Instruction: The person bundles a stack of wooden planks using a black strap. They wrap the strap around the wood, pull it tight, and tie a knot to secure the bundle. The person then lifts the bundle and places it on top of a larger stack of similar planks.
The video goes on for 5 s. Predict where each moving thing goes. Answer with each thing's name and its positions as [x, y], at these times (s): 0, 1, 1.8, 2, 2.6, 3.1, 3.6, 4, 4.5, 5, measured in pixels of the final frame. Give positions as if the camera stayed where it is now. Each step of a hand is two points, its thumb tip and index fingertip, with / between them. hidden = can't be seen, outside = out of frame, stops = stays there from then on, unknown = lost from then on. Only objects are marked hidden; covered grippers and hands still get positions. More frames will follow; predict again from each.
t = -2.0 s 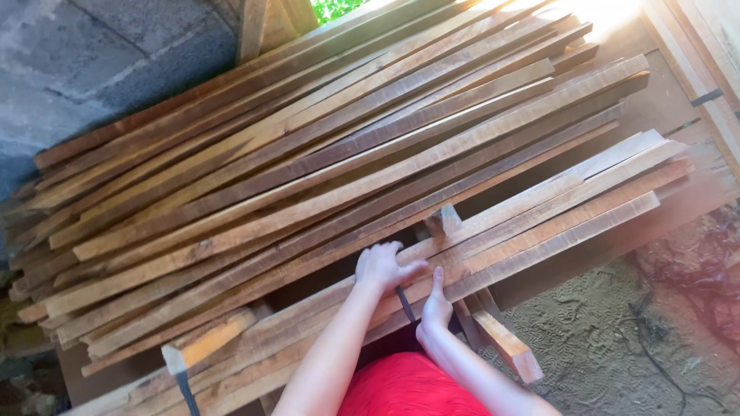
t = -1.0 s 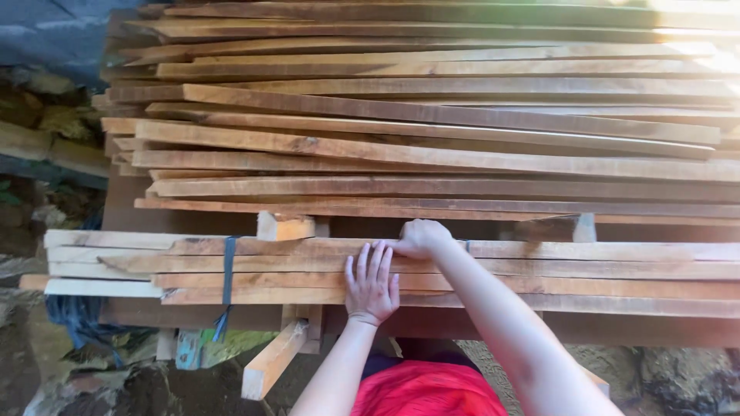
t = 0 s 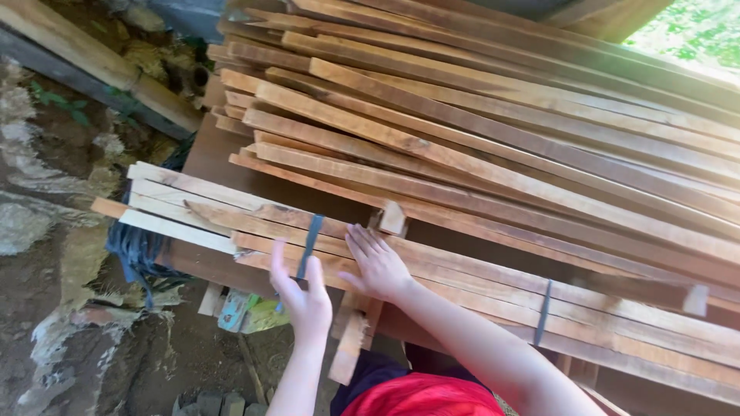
strapped bundle of wooden planks: [468, 289] [424, 270] [459, 296] [461, 300] [470, 307] [483, 342] [471, 352] [481, 362] [475, 363] [479, 358]
left hand: [324, 265]/[304, 243] [287, 250]/[303, 251] [457, 295]/[446, 259] [477, 280]/[458, 246] [485, 295]/[446, 267] [469, 348]/[456, 296] [442, 359]/[448, 322] [445, 362]/[450, 327] [467, 322]/[445, 313] [472, 320]/[454, 321]
right hand: [340, 273]/[351, 234] [290, 209]/[324, 213] [493, 283]/[507, 272] [507, 279]/[521, 286] [507, 278]/[520, 292] [522, 335]/[547, 333] [494, 396]/[526, 361] [491, 391]/[525, 361] [514, 348]/[530, 343] [543, 371]/[543, 370]

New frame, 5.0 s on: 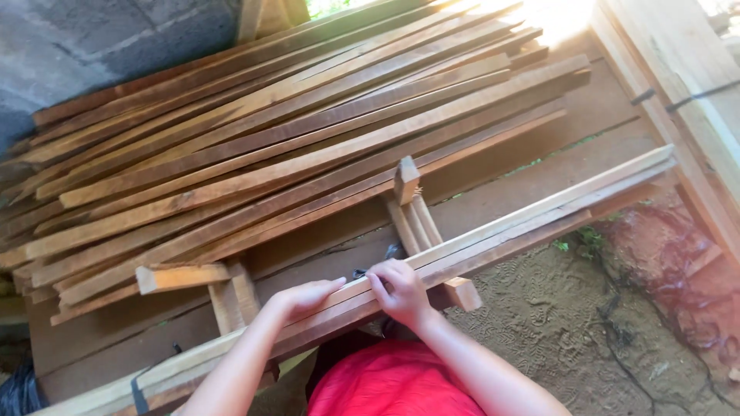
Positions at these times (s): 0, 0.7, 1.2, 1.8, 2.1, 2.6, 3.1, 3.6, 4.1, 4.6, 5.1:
strapped bundle of wooden planks: [353, 304] [359, 293] [359, 299] [343, 310] [336, 308] [296, 320] [250, 345] [238, 354] [203, 365] [224, 362] [227, 360]
left hand: [343, 281]/[345, 291] [438, 246]/[443, 273] [397, 244]/[397, 243] [312, 299]/[316, 309] [313, 297]/[314, 305] [157, 390]/[156, 376] [159, 395]/[188, 365] [173, 387]/[194, 360] [117, 402]/[149, 379] [116, 400]/[155, 375] [136, 385]/[172, 358]
right hand: [371, 276]/[373, 276] [441, 257]/[413, 267] [396, 306]/[395, 308] [345, 336]/[366, 295] [339, 332]/[358, 287] [229, 363]/[238, 329] [131, 391]/[172, 353] [131, 387]/[163, 355] [113, 392]/[143, 366] [130, 381]/[176, 351] [124, 380]/[166, 364]

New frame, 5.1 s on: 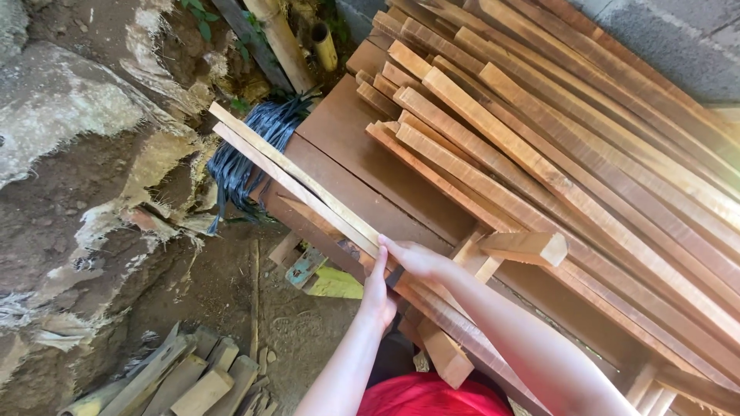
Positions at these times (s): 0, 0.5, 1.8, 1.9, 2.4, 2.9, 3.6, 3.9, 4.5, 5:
strapped bundle of wooden planks: [480, 347] [514, 376] [562, 399] [567, 398] [563, 389] [554, 388] outside outside outside outside
left hand: [380, 250]/[394, 250] [363, 311]/[371, 309] [512, 367]/[486, 362] [511, 366]/[484, 361] [488, 352]/[479, 344] [483, 356]/[464, 352] outside outside outside/[603, 415] outside
right hand: [382, 239]/[385, 247] [459, 280]/[452, 273] [518, 333]/[519, 344] [521, 334]/[522, 343] [524, 344]/[544, 344] [531, 336]/[535, 340] outside outside outside outside

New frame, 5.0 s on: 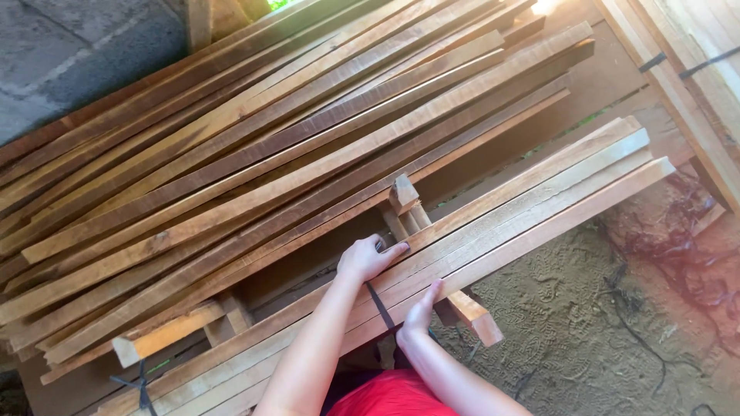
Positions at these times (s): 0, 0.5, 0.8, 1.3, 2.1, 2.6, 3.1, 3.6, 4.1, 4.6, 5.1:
strapped bundle of wooden planks: [347, 314] [328, 326] [324, 323] [315, 328] [305, 330] [286, 350] [239, 352] [218, 372] [215, 378] [249, 370] [310, 337]
left hand: [408, 251]/[380, 260] [314, 317]/[293, 293] [302, 313]/[287, 297] [265, 340]/[237, 330] [235, 328]/[240, 327] outside outside outside outside outside [250, 377]/[290, 368]
right hand: [443, 283]/[423, 283] [305, 335]/[310, 329] [280, 296]/[310, 299] [267, 319]/[313, 294] [247, 337]/[293, 312] [217, 373]/[205, 350] outside/[71, 405] outside/[125, 388] outside/[98, 389] [214, 356]/[202, 337] [305, 327]/[317, 301]

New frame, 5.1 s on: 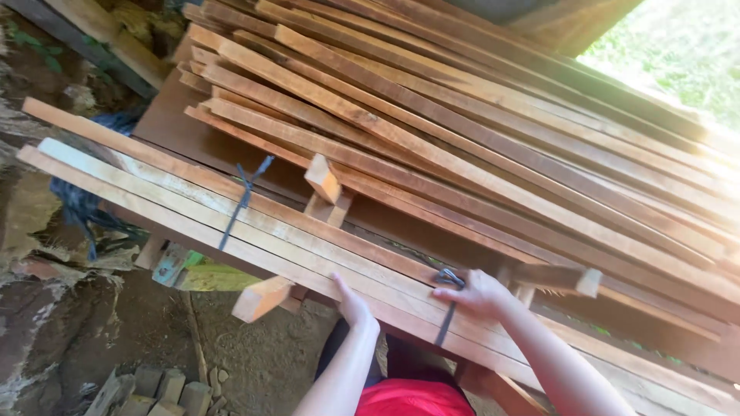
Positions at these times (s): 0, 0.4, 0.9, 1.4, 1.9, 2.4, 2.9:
strapped bundle of wooden planks: [405, 298] [405, 293] [401, 287] [392, 289] [387, 289] [392, 288] [390, 296]
left hand: [337, 275]/[346, 295] [335, 268]/[342, 286] [334, 265]/[341, 289] [319, 262]/[340, 284] [322, 275]/[330, 297] [406, 308]/[398, 321] [407, 310]/[395, 330]
right hand: [433, 294]/[439, 283] [432, 291]/[448, 276] [432, 287]/[445, 272] [420, 277]/[438, 286] [420, 278]/[435, 281] [431, 297]/[449, 294] [431, 295]/[443, 288]

